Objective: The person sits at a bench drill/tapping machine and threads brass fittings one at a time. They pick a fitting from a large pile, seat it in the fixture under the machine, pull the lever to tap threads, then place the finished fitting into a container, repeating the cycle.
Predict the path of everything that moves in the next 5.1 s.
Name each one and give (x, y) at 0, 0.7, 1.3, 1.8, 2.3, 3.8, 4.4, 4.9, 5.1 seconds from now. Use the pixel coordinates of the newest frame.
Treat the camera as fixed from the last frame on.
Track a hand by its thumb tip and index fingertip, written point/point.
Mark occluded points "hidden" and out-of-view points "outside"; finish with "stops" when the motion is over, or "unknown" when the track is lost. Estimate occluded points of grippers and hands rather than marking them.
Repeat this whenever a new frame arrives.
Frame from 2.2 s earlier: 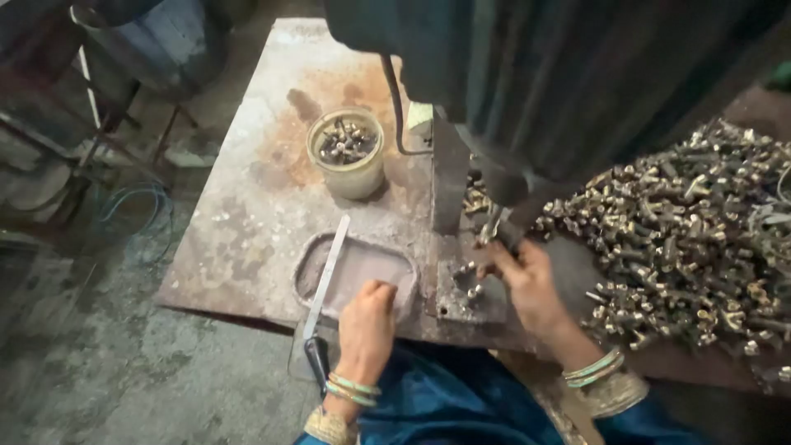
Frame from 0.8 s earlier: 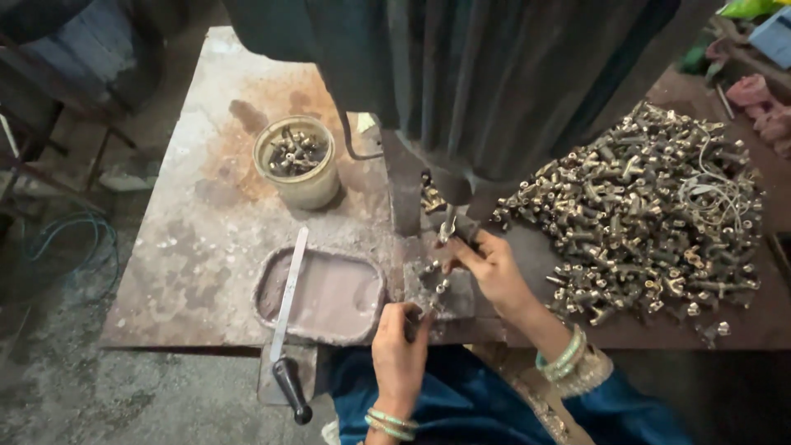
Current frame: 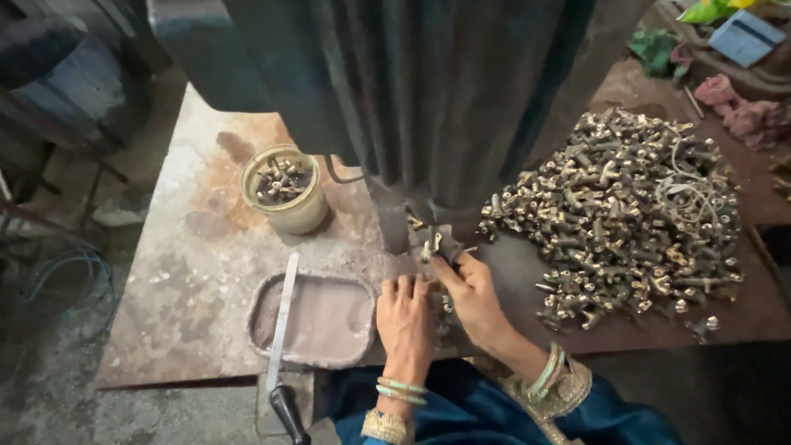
dark brass valve fitting with flange: (440, 246) (437, 250) (438, 253) (450, 275) (441, 306) (444, 247) (444, 250) (438, 247) (438, 246)
small brass valve pin: (400, 315) (392, 294) (400, 264) (413, 287) hidden hidden hidden hidden hidden
small brass valve pin: hidden hidden hidden hidden hidden hidden (512, 273) (498, 333) (493, 358)
left hand: (427, 302)/(425, 278) (400, 308)/(387, 284) (397, 281)/(383, 255) (417, 299)/(415, 280) (353, 276)/(343, 250) (511, 246)/(516, 228) (525, 272)/(519, 266) (512, 313)/(507, 302) (485, 354)/(485, 345)
right hand: (435, 262)/(424, 251) (430, 261)/(420, 261) (438, 264)/(426, 255) (448, 286)/(443, 280) (458, 333)/(438, 323) (439, 261)/(431, 264) (439, 258)/(438, 265) (431, 259)/(432, 262) (434, 261)/(427, 253)

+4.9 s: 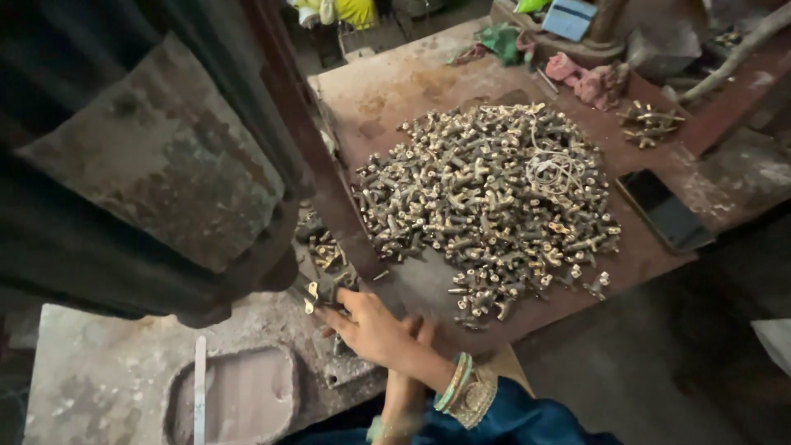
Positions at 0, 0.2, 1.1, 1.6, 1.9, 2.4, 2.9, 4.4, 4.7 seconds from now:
dark brass valve fitting with flange: (324, 297) (326, 294) (317, 294) (326, 294) (317, 297) (323, 296) (324, 299) (323, 301) (348, 305)
small brass valve pin: (424, 354) (426, 380) hidden hidden (251, 404) (294, 392) (338, 370) (198, 365) (255, 366)
left hand: (432, 328)/(428, 318) (416, 380)/(418, 369) (422, 365)/(421, 360) (307, 406)/(306, 390) (259, 414)/(257, 405) (294, 411)/(291, 401) (346, 381)/(337, 377) (234, 355)/(198, 344) (302, 348)/(301, 331)
right hand: (317, 312)/(325, 312) (324, 311)/(319, 304) (321, 318)/(310, 318) (317, 314)/(311, 309) (313, 317)/(305, 307) (316, 316)/(307, 313) (319, 321)/(311, 315) (318, 320)/(307, 316) (355, 332)/(349, 313)

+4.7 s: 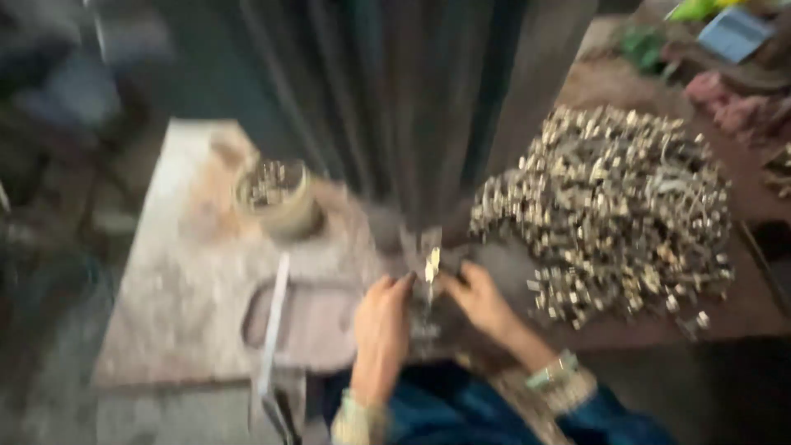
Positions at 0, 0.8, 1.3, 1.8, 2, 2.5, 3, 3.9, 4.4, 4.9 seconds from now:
dark brass valve fitting with flange: (442, 266) (467, 313) (489, 327) (505, 320) (492, 320) (424, 335) (432, 309) (424, 262) stops
small brass valve pin: (388, 289) (431, 320) (463, 335) (354, 327) (342, 338) (370, 339) (408, 321) (402, 344) (415, 303) (417, 300)
left hand: (406, 290)/(409, 274) (446, 339)/(443, 322) (456, 349)/(448, 334) (353, 332)/(347, 317) (343, 340)/(340, 330) (354, 343)/(357, 330) (406, 333)/(403, 314) (416, 362)/(394, 330) (433, 339)/(423, 303) (453, 320)/(443, 305)
right hand: (445, 292)/(441, 273) (461, 327)/(479, 325) (496, 329)/(485, 314) (518, 319)/(501, 316) (507, 318)/(493, 321) (431, 344)/(424, 334) (433, 327)/(423, 316) (409, 261)/(414, 261) (396, 269)/(414, 280) (403, 254)/(411, 268)

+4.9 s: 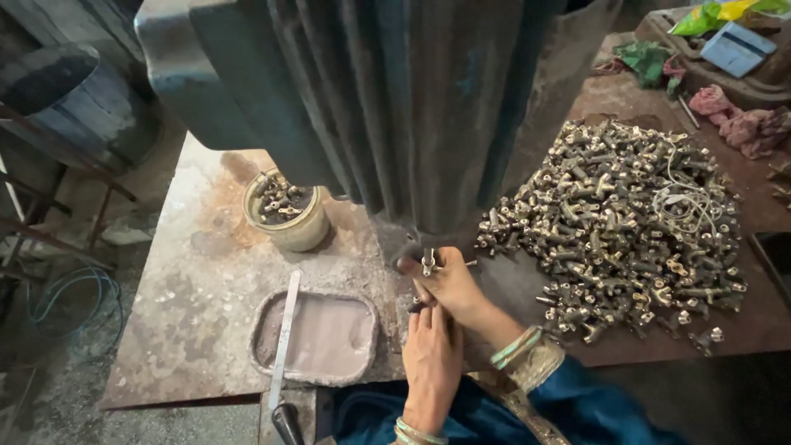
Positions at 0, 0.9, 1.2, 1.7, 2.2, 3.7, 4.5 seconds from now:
dark brass valve fitting with flange: (425, 262) (422, 264) (424, 278) (426, 272) (425, 269) (427, 266) (426, 273)
small brass valve pin: (419, 305) (420, 306) hidden hidden hidden (373, 300) (377, 317)
left hand: (454, 325)/(444, 310) (447, 338)/(431, 307) (430, 341)/(422, 299) (432, 335)/(426, 302) (430, 336)/(427, 304) (384, 315)/(364, 291) (387, 324)/(366, 305)
right hand: (404, 260)/(412, 274) (402, 284)/(414, 292) (413, 263)/(411, 260) (407, 280)/(410, 278) (405, 280)/(421, 289) (406, 255)/(407, 267) (398, 265)/(415, 296)

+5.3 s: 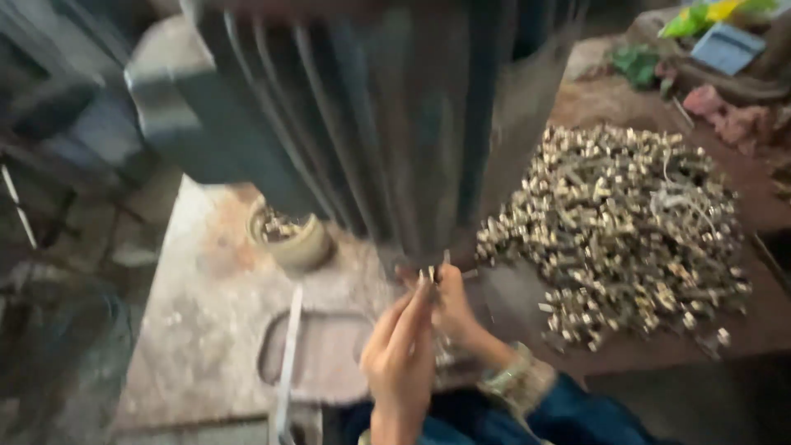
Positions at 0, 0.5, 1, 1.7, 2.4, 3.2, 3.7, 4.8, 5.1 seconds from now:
dark brass valve fitting with flange: (429, 274) (427, 282) (435, 306) (438, 317) (429, 280) (424, 277) (430, 269) (428, 261) (426, 261)
small brass valve pin: (421, 281) (406, 290) (422, 320) (403, 323) hidden hidden hidden hidden hidden
small brass valve pin: hidden hidden hidden hidden hidden hidden hidden (481, 314) (445, 326)
left hand: (422, 319)/(421, 294) (398, 306)/(380, 284) (432, 325)/(420, 311) (403, 327)/(399, 305) (480, 367)/(480, 337) (518, 292)/(517, 258) (498, 296)/(504, 272) (441, 349)/(449, 320) (463, 330)/(460, 311)
right hand: (410, 277)/(407, 271) (404, 288)/(401, 281) (439, 314)/(436, 301) (453, 328)/(458, 317) (425, 297)/(417, 296) (419, 290)/(421, 288) (425, 281)/(419, 276) stops

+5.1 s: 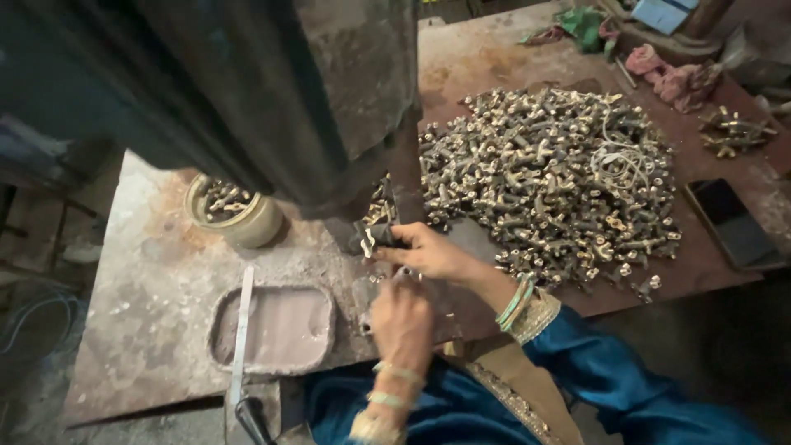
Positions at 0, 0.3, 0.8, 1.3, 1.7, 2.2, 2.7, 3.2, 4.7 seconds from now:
dark brass valve fitting with flange: (376, 237) (378, 239) (375, 249) (378, 248) (374, 250) (377, 246) (380, 245) (379, 246) (393, 295)
small brass valve pin: (396, 301) (357, 316) (286, 345) (307, 340) (364, 325) (374, 320) (368, 280) (352, 315) hidden
left hand: (419, 304)/(415, 285) (440, 290)/(439, 281) (290, 352)/(295, 335) (303, 344)/(301, 335) (362, 339)/(357, 329) (389, 322)/(378, 314) (376, 284)/(365, 268) (353, 328)/(352, 308) (304, 286)/(297, 269)
right hand: (377, 259)/(369, 253) (377, 255)/(367, 251) (371, 265)/(359, 255) (377, 262)/(365, 253) (370, 260)/(359, 258) (374, 260)/(361, 252) (377, 258)/(367, 252) (376, 256)/(365, 256) (415, 310)/(403, 304)

